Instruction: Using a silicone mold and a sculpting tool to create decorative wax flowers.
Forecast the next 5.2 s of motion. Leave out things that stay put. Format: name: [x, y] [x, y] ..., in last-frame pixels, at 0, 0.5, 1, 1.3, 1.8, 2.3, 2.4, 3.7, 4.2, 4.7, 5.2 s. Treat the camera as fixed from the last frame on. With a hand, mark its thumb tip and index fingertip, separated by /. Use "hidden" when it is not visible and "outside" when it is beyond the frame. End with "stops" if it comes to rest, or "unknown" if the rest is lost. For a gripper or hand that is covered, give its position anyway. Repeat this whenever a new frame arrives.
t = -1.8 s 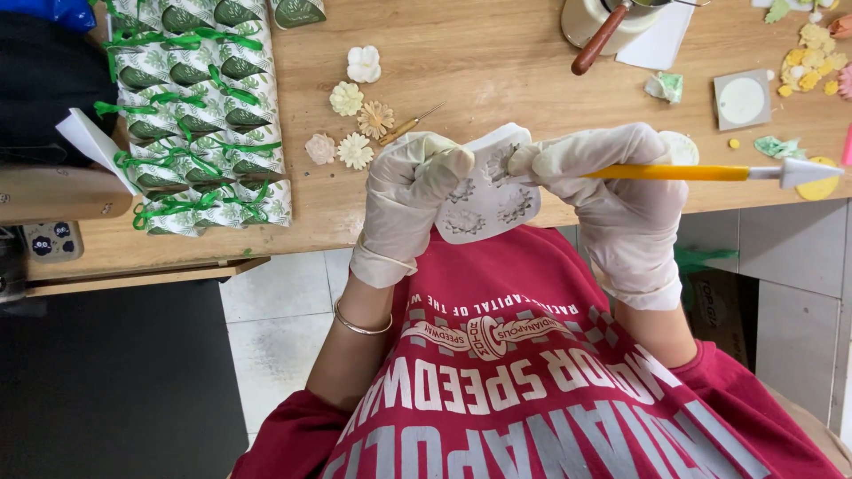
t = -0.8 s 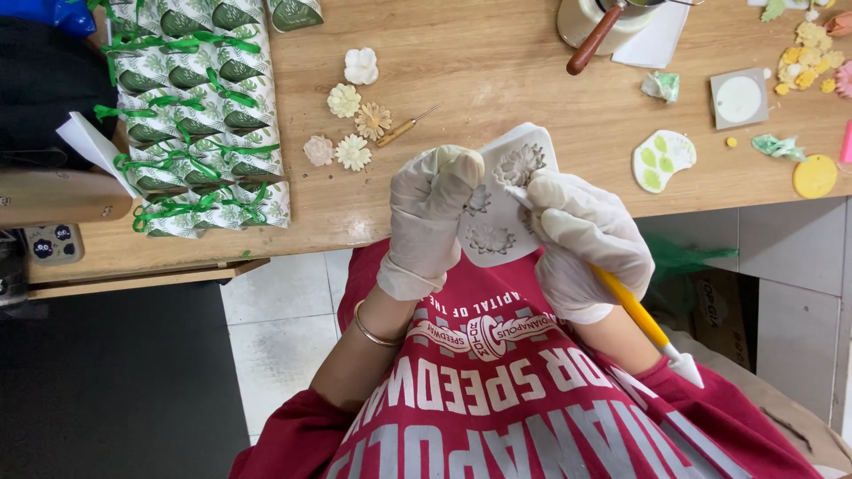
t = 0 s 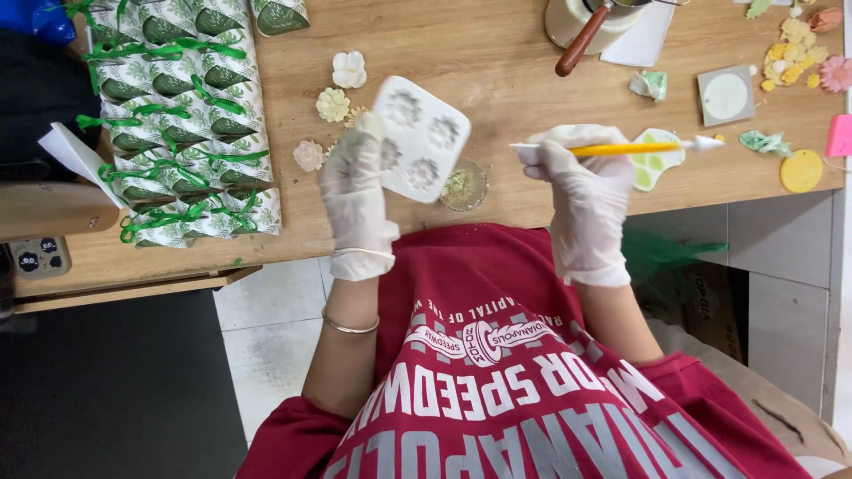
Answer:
white silicone flower mold: [418, 138] [400, 136] [430, 130] [474, 135] [487, 147] [486, 159] [481, 161] [493, 195] [477, 151] [466, 158] [460, 160]
yellow sculpting tool with white tips: [616, 148] [555, 166] [531, 214] [585, 212] [627, 262] [591, 253] [580, 250] [614, 190] [695, 181] [663, 252] [625, 252]
left hand: [378, 134]/[387, 139] [347, 130]/[359, 140] [373, 132]/[389, 127] [410, 150]/[427, 157] [426, 155]/[442, 153] [418, 155]/[426, 170] [425, 155]/[437, 168] [451, 168]/[441, 204] [402, 166]/[410, 169] [449, 154]/[448, 138] [440, 151]/[440, 147]
right hand: [548, 138]/[565, 134] [515, 179]/[519, 176] [493, 206]/[491, 198] [532, 188]/[538, 179] [536, 189]/[567, 189] [491, 199]/[511, 188] [483, 206]/[502, 194] [507, 196]/[521, 200] [598, 141]/[624, 147] [535, 184]/[561, 185] [517, 199]/[533, 196]

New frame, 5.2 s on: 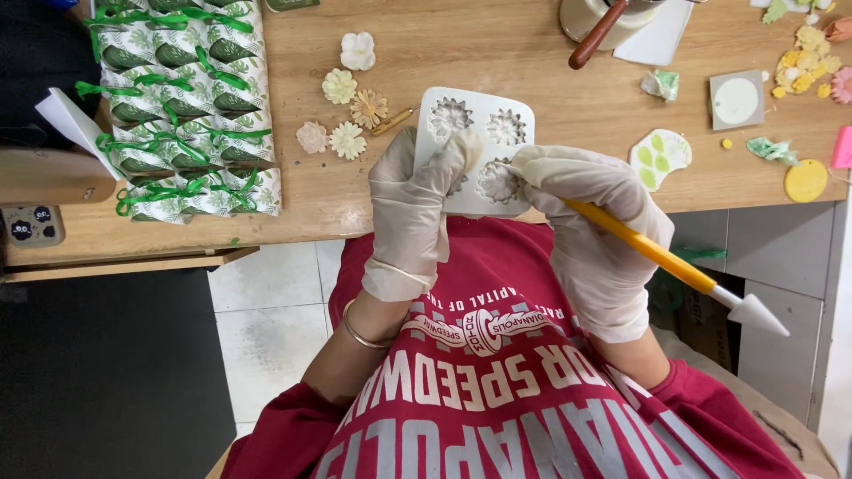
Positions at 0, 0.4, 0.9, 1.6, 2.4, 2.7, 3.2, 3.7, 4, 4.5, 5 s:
white silicone flower mold: [475, 150] [477, 150] [478, 153] [490, 168] [492, 169] [485, 178] [492, 168] [490, 171] [494, 172] [499, 176] [500, 158]
yellow sculpting tool with white tips: [643, 246] [624, 253] [623, 249] [673, 186] [664, 158] [647, 184] [647, 209] [649, 160] [633, 170] [617, 164] [630, 125]
left hand: [456, 139]/[455, 136] [459, 140]/[458, 139] [467, 142]/[462, 134] [474, 155]/[472, 139] [487, 155]/[477, 151] [479, 162]/[470, 160] [485, 150]/[476, 154] [491, 157]/[471, 153] [497, 154]/[476, 154] [508, 153]/[480, 163] [506, 143]/[488, 148]
right hand: [535, 189]/[551, 188] [528, 185]/[539, 181] [529, 179]/[536, 172] [555, 182]/[578, 186] [554, 174]/[570, 175] [535, 198]/[552, 198] [534, 199]/[546, 193] [534, 197]/[552, 185] [533, 191]/[543, 199] [547, 201]/[547, 210] [546, 208]/[547, 203]

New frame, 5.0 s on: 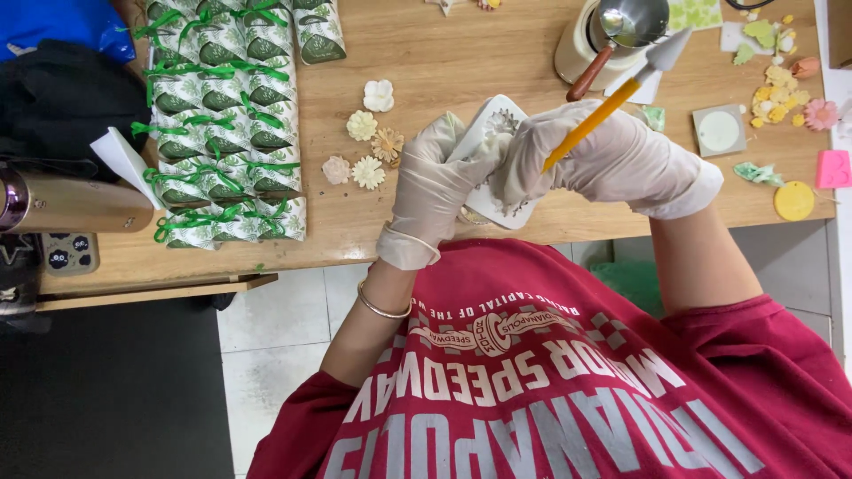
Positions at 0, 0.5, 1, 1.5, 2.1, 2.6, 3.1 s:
white silicone flower mold: [495, 161] [514, 166] [493, 219] [491, 180] [464, 196] [452, 161] [494, 179]
yellow sculpting tool with white tips: [596, 118] [595, 179] [627, 191] [591, 195] [570, 221] [582, 215] [586, 199]
left hand: [499, 147]/[485, 153] [499, 176]/[483, 159] [474, 209]/[481, 204] [485, 181]/[476, 177] [463, 214]/[461, 213] [462, 203]/[455, 173] [496, 222]/[497, 207]
right hand: [534, 193]/[534, 186] [545, 180]/[549, 173] [583, 177]/[581, 174] [565, 181]/[559, 181] [548, 201]/[548, 203] [560, 185]/[548, 184] [541, 166]/[536, 172]

